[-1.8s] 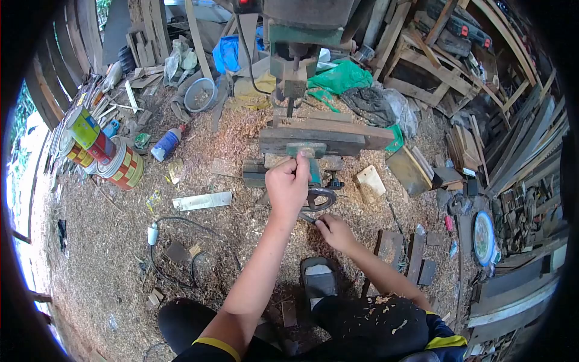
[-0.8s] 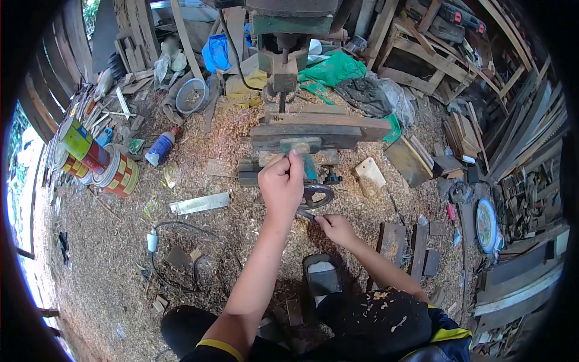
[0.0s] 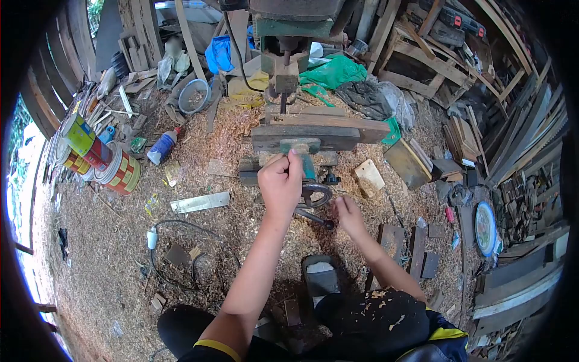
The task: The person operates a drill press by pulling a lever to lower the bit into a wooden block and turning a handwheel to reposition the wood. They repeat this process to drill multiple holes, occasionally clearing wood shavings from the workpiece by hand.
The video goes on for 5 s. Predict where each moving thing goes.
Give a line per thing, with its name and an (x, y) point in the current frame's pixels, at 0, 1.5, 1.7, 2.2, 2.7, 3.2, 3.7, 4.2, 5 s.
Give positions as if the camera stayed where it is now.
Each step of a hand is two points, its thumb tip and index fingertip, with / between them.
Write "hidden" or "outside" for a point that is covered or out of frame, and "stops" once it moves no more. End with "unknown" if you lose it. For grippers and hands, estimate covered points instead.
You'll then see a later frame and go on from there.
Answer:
long green feed lever with black grip: hidden hidden hidden hidden outside outside (406, 13) (409, 54) (383, 56)
left hand: (295, 150)/(298, 170) (293, 151)/(298, 173) (293, 151)/(298, 173) (293, 151)/(297, 173) (294, 150)/(298, 172) (295, 153)/(294, 170) (292, 152)/(293, 174) (292, 154)/(296, 176) (285, 159)/(294, 177)
right hand: (338, 199)/(338, 201) (325, 184)/(339, 178) (329, 180)/(338, 178) (325, 180)/(336, 180) (347, 175)/(356, 171) unknown

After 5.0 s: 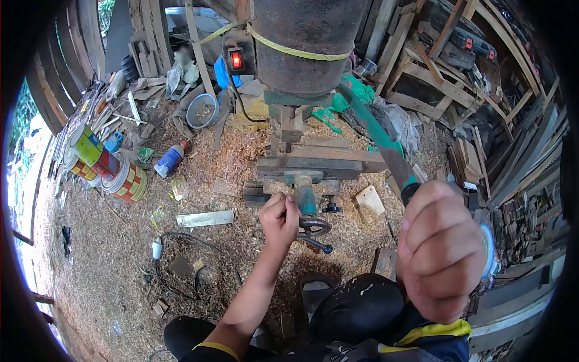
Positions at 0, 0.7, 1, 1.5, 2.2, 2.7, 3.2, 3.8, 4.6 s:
long green feed lever with black grip: (385, 145) (376, 158) (376, 168) (401, 18) hidden hidden hidden hidden hidden
right hand: (449, 312)/(416, 288) (399, 325)/(383, 293) (415, 331)/(388, 288) unknown

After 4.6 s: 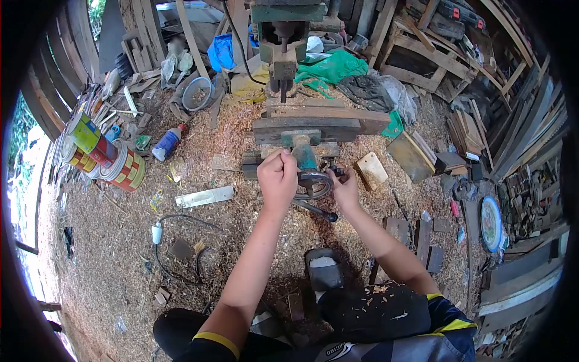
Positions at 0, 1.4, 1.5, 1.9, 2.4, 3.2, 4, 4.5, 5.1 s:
long green feed lever with black grip: hidden outside outside outside outside (367, 59) (367, 77) (366, 79) (360, 75)
left hand: (286, 150)/(292, 168) (285, 155)/(288, 170) (286, 155)/(289, 169) (287, 155)/(289, 167) (287, 151)/(288, 170) (283, 150)/(286, 167) (286, 154)/(287, 169) (295, 162)/(295, 173) (294, 163)/(293, 175)

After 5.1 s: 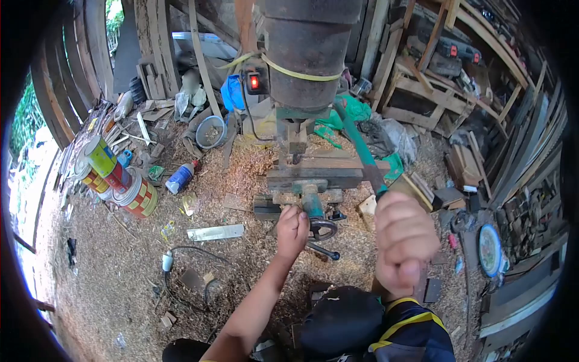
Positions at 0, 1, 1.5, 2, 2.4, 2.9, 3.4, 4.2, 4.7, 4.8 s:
long green feed lever with black grip: (364, 152) (357, 32) (357, 32) (357, 32) (357, 32) (357, 32) (357, 32) (352, 20) (380, 43) (375, 44)
left hand: (304, 212)/(303, 221) (303, 213)/(302, 223) (302, 212)/(300, 223) (303, 212)/(301, 224) (301, 213)/(300, 223) (300, 213)/(300, 223) (308, 212)/(304, 220) (317, 216)/(310, 222) stops
right hand: (412, 273)/(391, 257) (342, 234)/(343, 233) (318, 248)/(327, 256) (318, 248)/(328, 255) (317, 248)/(329, 256) (318, 249)/(328, 255) (343, 229)/(345, 231) outside outside outside

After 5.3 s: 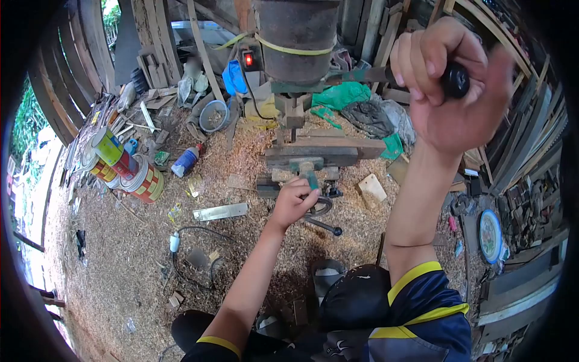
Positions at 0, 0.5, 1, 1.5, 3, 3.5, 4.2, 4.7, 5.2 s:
long green feed lever with black grip: (385, 76) (371, 103) (366, 110) (362, 122) (353, 146) (351, 139) (366, 14) (354, 30) hidden
left hand: (318, 194)/(310, 200) (317, 193)/(307, 199) (316, 196)/(307, 199) (316, 193)/(304, 198) (313, 211)/(307, 198) (314, 207)/(306, 196) stops
right hand: (522, 66)/(440, 71) (468, 140)/(425, 158) (451, 179)/(415, 184) (396, 220)/(391, 212) (359, 260)/(364, 245) (381, 250)/(372, 235) outside (366, 163)/(359, 160) (321, 223)/(326, 233)

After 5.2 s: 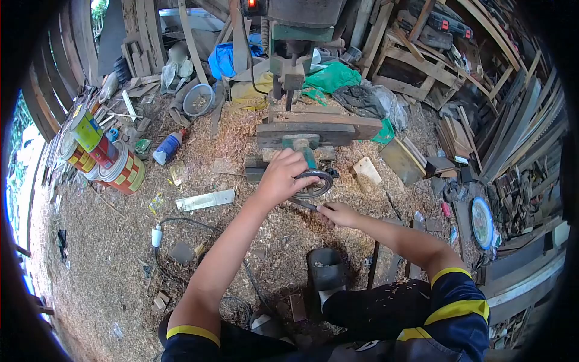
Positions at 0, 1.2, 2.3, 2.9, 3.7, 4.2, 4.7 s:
metal lever with black ball knob: (310, 206) (309, 205) (310, 204) (311, 204) (314, 204) (315, 205) (322, 207)
right hand: (317, 207)/(322, 218) (316, 208)/(331, 223) (315, 208)/(331, 222) (316, 208)/(330, 221) (319, 211)/(326, 220) (321, 210)/(328, 219) (339, 182)/(340, 189)

